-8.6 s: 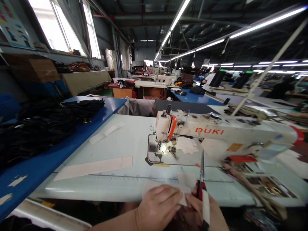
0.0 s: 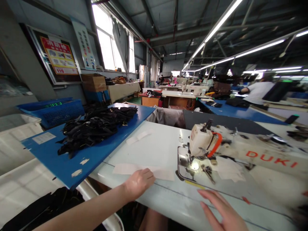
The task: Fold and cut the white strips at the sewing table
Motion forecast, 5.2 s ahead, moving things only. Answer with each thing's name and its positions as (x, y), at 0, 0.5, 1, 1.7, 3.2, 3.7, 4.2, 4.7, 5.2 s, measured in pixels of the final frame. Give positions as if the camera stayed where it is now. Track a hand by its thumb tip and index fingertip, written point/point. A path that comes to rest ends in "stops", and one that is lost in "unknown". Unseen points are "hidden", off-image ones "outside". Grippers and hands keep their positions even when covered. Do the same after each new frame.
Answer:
long white fabric strip: (143, 171) (159, 179) (161, 179) (163, 179) stops
translucent white template strip: (138, 137) (138, 137) (138, 137) (138, 137) (140, 134) (165, 160) (168, 194) (164, 184) (163, 183)
left hand: (153, 182)/(153, 183) (132, 168)/(132, 158) (133, 170)/(135, 163) (139, 172)/(139, 162) (143, 139)/(141, 137) (159, 169)/(167, 163) (159, 207)/(165, 194) (156, 193)/(161, 185) (153, 191)/(159, 184)
right hand: (198, 202)/(194, 189) (198, 203)/(194, 190) (194, 193)/(191, 186) (196, 189)/(193, 184) unknown

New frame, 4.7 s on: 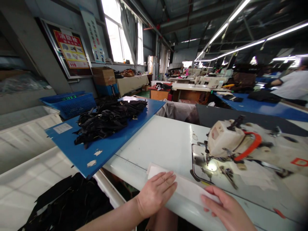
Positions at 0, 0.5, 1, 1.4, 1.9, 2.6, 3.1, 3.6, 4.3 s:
translucent white template strip: (182, 187) (180, 185) (180, 184) (180, 183) (182, 184) (184, 183) (183, 183) (179, 183) (170, 181)
small red tailor's chalk: (279, 212) (279, 212) (279, 212) (279, 212) (279, 212) (279, 212) (278, 211) (233, 195) (174, 175)
left hand: (172, 193)/(177, 186) (167, 190)/(174, 184) (164, 190)/(173, 183) (162, 190)/(174, 184) (170, 196)/(180, 186) (171, 197)/(180, 187) (172, 200)/(180, 186) (172, 203)/(178, 186) (174, 205)/(177, 183)
right hand: (202, 195)/(202, 195) (202, 193)/(203, 196) (206, 193)/(209, 201) (209, 194)/(214, 203) (211, 193)/(215, 200) (303, 222)/(298, 220) (278, 213)/(277, 215) unknown

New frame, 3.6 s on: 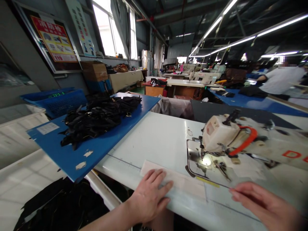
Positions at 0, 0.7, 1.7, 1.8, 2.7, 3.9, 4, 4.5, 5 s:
translucent white template strip: (175, 182) (164, 180) (156, 174) (156, 174) (167, 177) (178, 181) (181, 182) (193, 183) (188, 166)
small red tailor's chalk: (227, 189) (169, 173) (161, 167) (161, 167) (185, 174) (270, 194) (280, 201) (297, 211) (289, 208)
left hand: (168, 201)/(174, 183) (170, 204)/(173, 181) (171, 208)/(172, 182) (170, 208)/(172, 182) (170, 204)/(173, 183) (168, 185)/(172, 184) (168, 185)/(172, 184) (171, 176)/(175, 178) (164, 156)/(165, 158)

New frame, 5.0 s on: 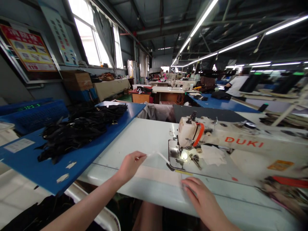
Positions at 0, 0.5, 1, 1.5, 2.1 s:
translucent white template strip: (153, 155) (119, 145) (123, 144) stops
left hand: (144, 155)/(146, 157) (127, 144)/(128, 146) (125, 171)/(125, 161) (129, 173)/(128, 164) (128, 178)/(132, 160)
right hand: (187, 187)/(181, 184) (188, 189)/(184, 182) (190, 191)/(186, 178) (189, 187)/(184, 176) (185, 184)/(182, 169)

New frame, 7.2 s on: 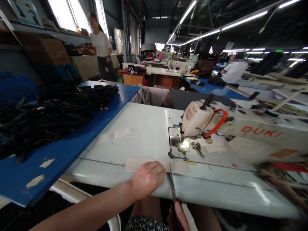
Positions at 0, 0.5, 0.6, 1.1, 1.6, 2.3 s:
left hand: (163, 176)/(162, 177) (160, 168)/(163, 170) (161, 168)/(163, 170) (163, 171)/(165, 171) (163, 173)/(164, 174) (163, 176)/(163, 176)

